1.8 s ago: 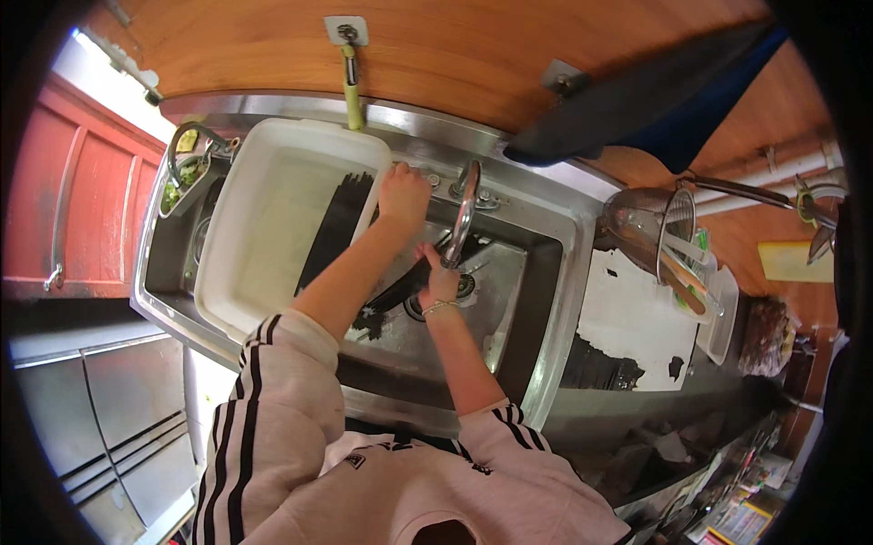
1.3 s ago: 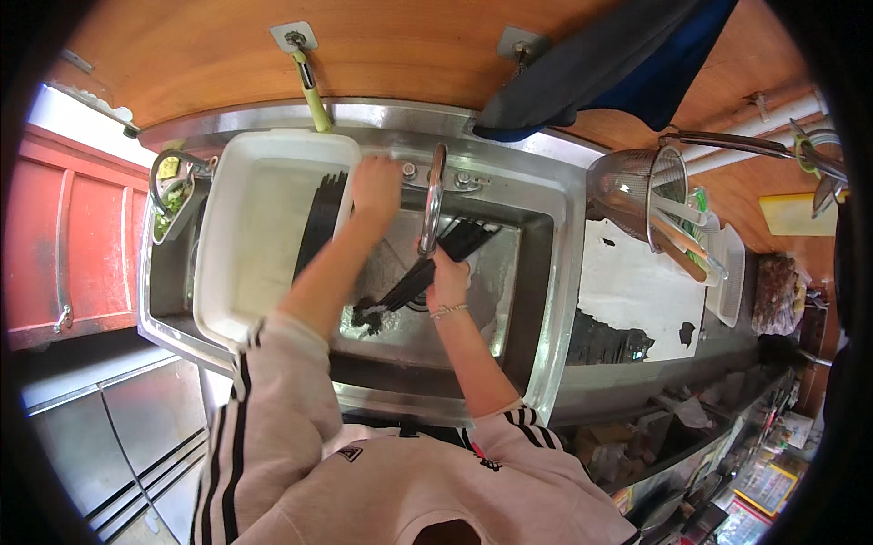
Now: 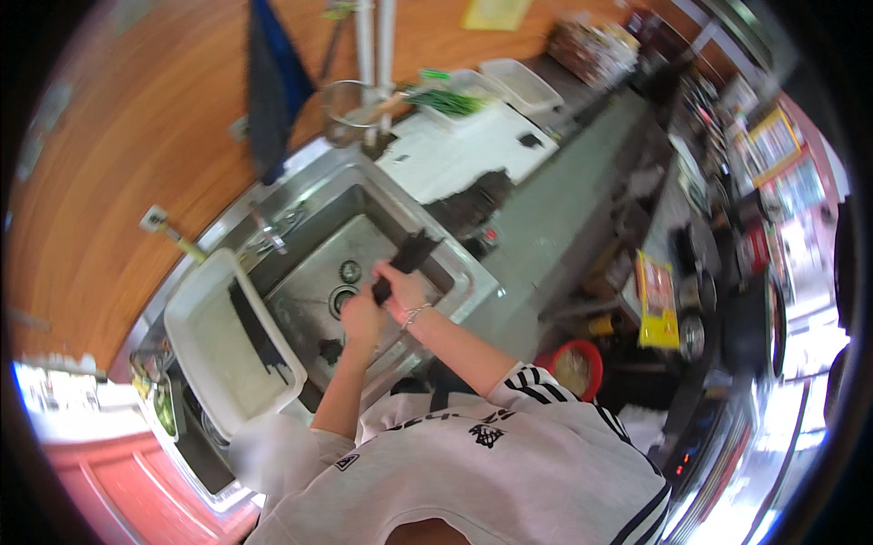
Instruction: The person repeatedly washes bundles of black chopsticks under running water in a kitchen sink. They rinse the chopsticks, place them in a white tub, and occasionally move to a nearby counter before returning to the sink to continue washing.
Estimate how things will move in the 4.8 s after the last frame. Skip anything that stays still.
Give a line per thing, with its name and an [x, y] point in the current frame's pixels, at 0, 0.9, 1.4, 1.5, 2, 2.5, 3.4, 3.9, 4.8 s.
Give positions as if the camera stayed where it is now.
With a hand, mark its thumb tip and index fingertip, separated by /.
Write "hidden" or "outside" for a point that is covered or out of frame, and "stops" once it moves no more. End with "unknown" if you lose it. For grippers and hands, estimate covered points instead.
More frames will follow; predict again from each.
bundle of black chopsticks: [401, 267] [562, 203] [721, 193] [730, 198] [728, 225] hidden hidden hidden hidden
left hand: [380, 303]/[371, 293] [559, 216]/[542, 210] [720, 182]/[717, 182] [731, 189]/[728, 188] [735, 223]/[735, 225] [739, 228]/[745, 237] [553, 408]/[542, 419] [266, 358]/[254, 359] [263, 345]/[256, 349]
right hand: [379, 265]/[382, 264] [550, 425]/[543, 424] [563, 376]/[557, 377] [580, 355]/[574, 356] [572, 292]/[565, 293] [531, 244]/[525, 244] [471, 238]/[457, 238] [463, 263]/[458, 260] [454, 354]/[451, 348]

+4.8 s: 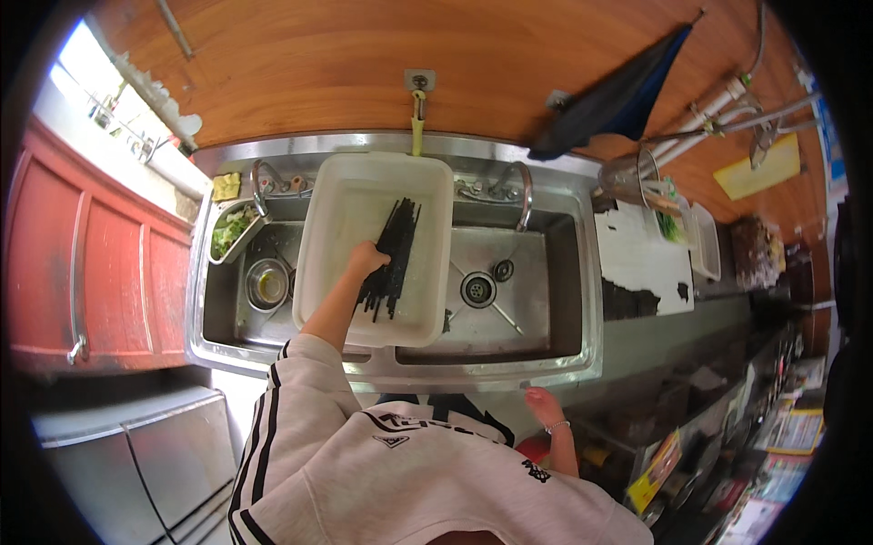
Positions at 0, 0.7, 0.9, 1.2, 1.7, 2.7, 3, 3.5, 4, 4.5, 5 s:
bundle of black chopsticks: [389, 255] [394, 231] [460, 222] [518, 281] [500, 337] [538, 392] [501, 354] [518, 361] [526, 385] [576, 384] [540, 299]
left hand: [386, 261]/[374, 258] [413, 233]/[394, 245] [483, 236]/[469, 247] [545, 306]/[531, 311] [542, 347]/[533, 347] [524, 398]/[526, 395] [488, 326]/[488, 319] [485, 327]/[481, 319] [531, 380]/[521, 368] [579, 374]/[572, 353] [545, 295]/[534, 276]
right hand: [526, 398]/[526, 392] [518, 404]/[517, 395] [518, 347]/[505, 341] [521, 309]/[506, 301] [527, 329]/[510, 328] [545, 384]/[542, 383] [511, 350]/[508, 347] [512, 347]/[509, 344] [540, 386]/[536, 374] [590, 398]/[582, 373] [565, 316]/[541, 290]

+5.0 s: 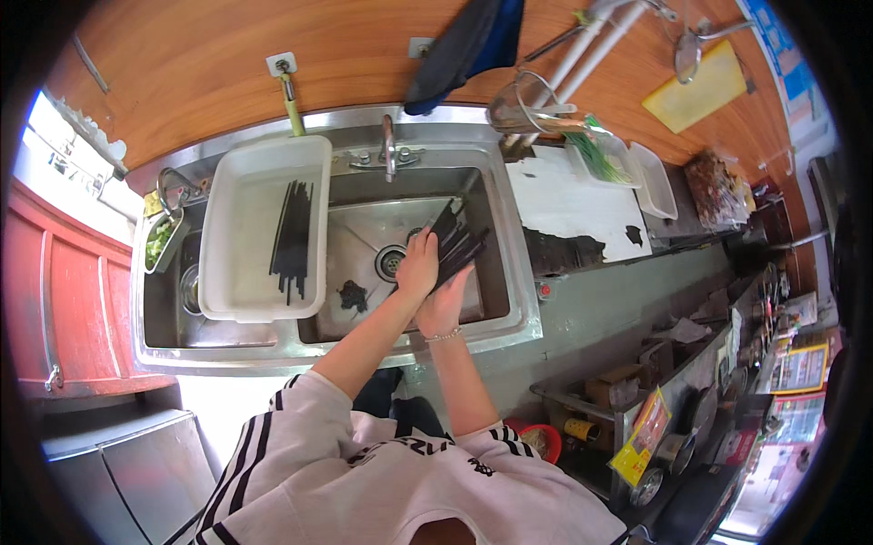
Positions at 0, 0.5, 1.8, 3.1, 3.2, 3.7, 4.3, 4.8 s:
bundle of black chopsticks: [439, 255] [419, 237] [435, 205] [416, 215] [415, 224] [450, 252] [430, 220] [405, 227]
left hand: [441, 249]/[430, 232] [428, 236]/[424, 231] [421, 205]/[406, 183] [387, 237]/[396, 225] [393, 239]/[393, 213] [438, 258]/[429, 234] [419, 254]/[407, 232] [378, 227]/[382, 218]
right hand: [471, 269]/[440, 245] [435, 238]/[412, 231] [446, 218]/[422, 198] [395, 224]/[394, 239] [399, 235]/[393, 246] [442, 242]/[415, 233] [419, 221]/[412, 225] [390, 237]/[376, 230]

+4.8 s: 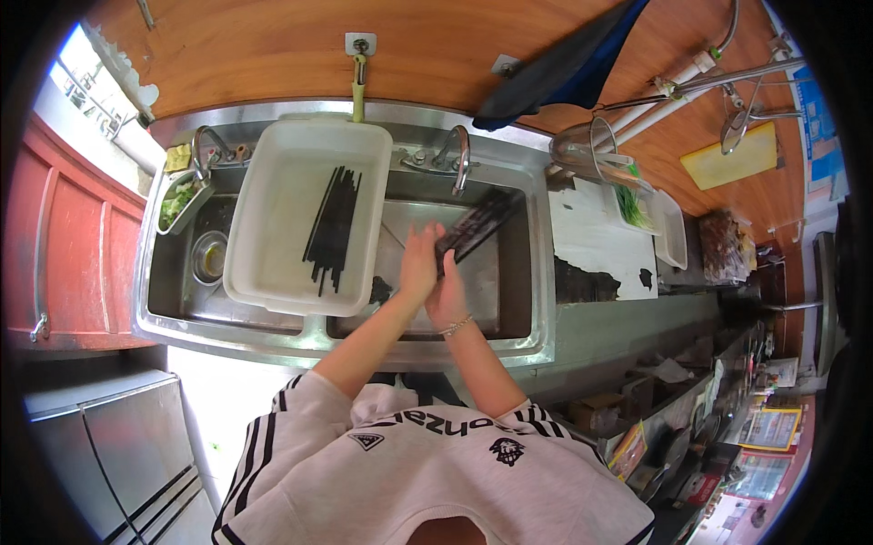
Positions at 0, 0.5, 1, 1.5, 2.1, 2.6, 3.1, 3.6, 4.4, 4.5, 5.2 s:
bundle of black chopsticks: [458, 241] [485, 227] [489, 212] [456, 215] [480, 214] [475, 240] [493, 273] [463, 236] [466, 231] [469, 232] [461, 267]
single black chopstick: hidden hidden hidden hidden hidden hidden hidden hidden [484, 172] [485, 173] [459, 220]
left hand: [431, 236]/[433, 225] [459, 224]/[444, 204] [462, 234]/[454, 215] [433, 222]/[430, 205] [468, 226]/[453, 196] [445, 259]/[451, 235] [476, 279]/[473, 256] [452, 239]/[444, 215] [467, 235]/[458, 206] [469, 235]/[459, 208] [452, 256]/[450, 242]
right hand: [446, 250]/[429, 239] [479, 246]/[451, 229] [477, 211]/[467, 209] [453, 235]/[433, 220] [473, 224]/[455, 211] [452, 252]/[448, 265] [496, 260]/[473, 252] [470, 243]/[452, 220] [490, 239]/[459, 218] [495, 239]/[458, 218] [468, 251]/[453, 236]

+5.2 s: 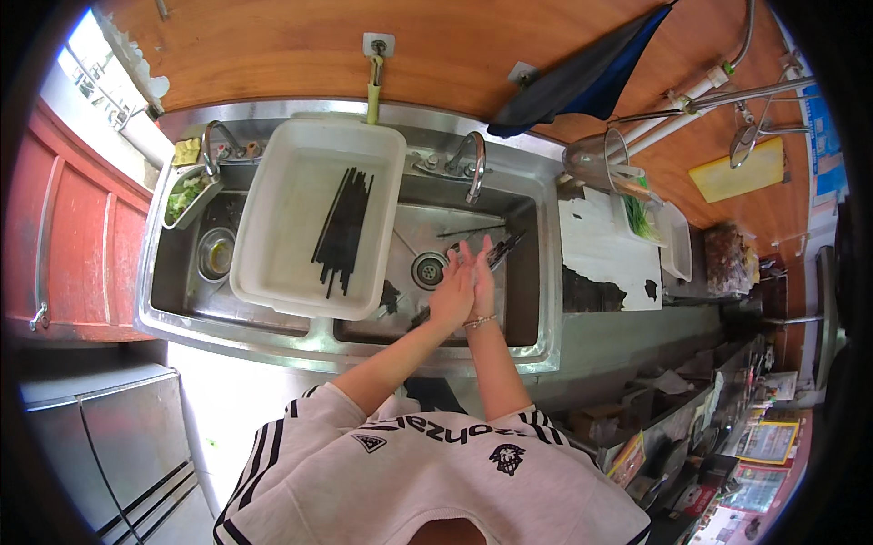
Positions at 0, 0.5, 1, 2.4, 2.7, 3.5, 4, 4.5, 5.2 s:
bundle of black chopsticks: [472, 274] [462, 283] [487, 275] [494, 269] [499, 266] [495, 253] [502, 255] [505, 254] [490, 255]
left hand: [463, 262]/[461, 248] [470, 281]/[466, 265] [439, 238]/[439, 232] [474, 261]/[464, 246] [483, 261]/[468, 240] [475, 264]/[472, 247] [488, 254]/[472, 232] [498, 263]/[483, 234] [478, 254]/[470, 239]
right hand: [480, 258]/[465, 243] [479, 275]/[465, 267] [484, 251]/[482, 260] [514, 269]/[483, 252] [522, 278]/[486, 257] [496, 253]/[480, 246] [513, 273]/[484, 245] [508, 263]/[492, 243] [495, 278]/[476, 256]

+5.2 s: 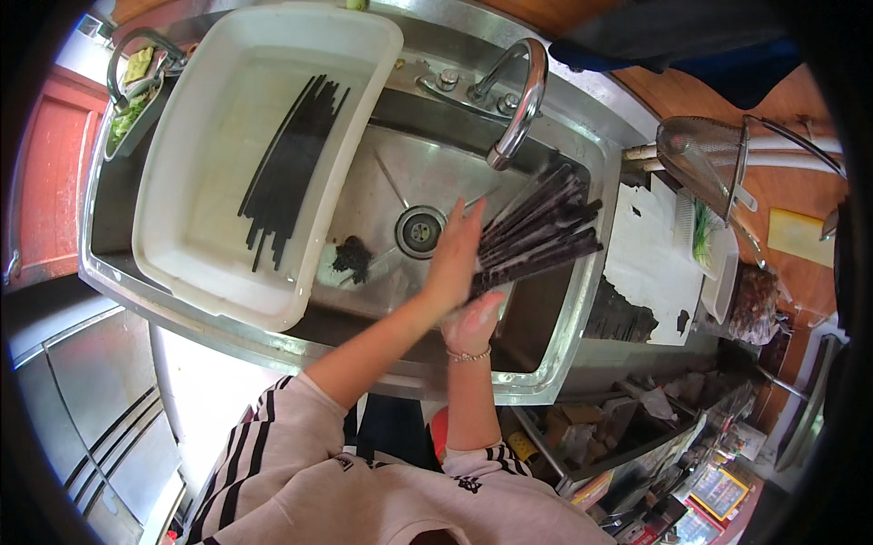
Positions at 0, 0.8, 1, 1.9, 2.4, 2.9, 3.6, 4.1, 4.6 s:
bundle of black chopsticks: [507, 248] [522, 246] [498, 251] [496, 242] [498, 237] [496, 243] [512, 229] [477, 255] [489, 279]
left hand: [490, 243]/[483, 212] [465, 296]/[476, 282] [454, 268]/[460, 262] [474, 242]/[462, 207] [487, 249]/[474, 200] [425, 268]/[429, 249] [478, 243]/[459, 195] [426, 260]/[449, 229] [477, 282]/[468, 239]
right hand: [506, 291]/[486, 240] [519, 231]/[508, 238] [495, 239]/[484, 242] [516, 264]/[481, 215] [510, 276]/[473, 227] [506, 215]/[506, 215] [518, 273]/[479, 214] [473, 246]/[464, 261] [486, 259]/[453, 232]

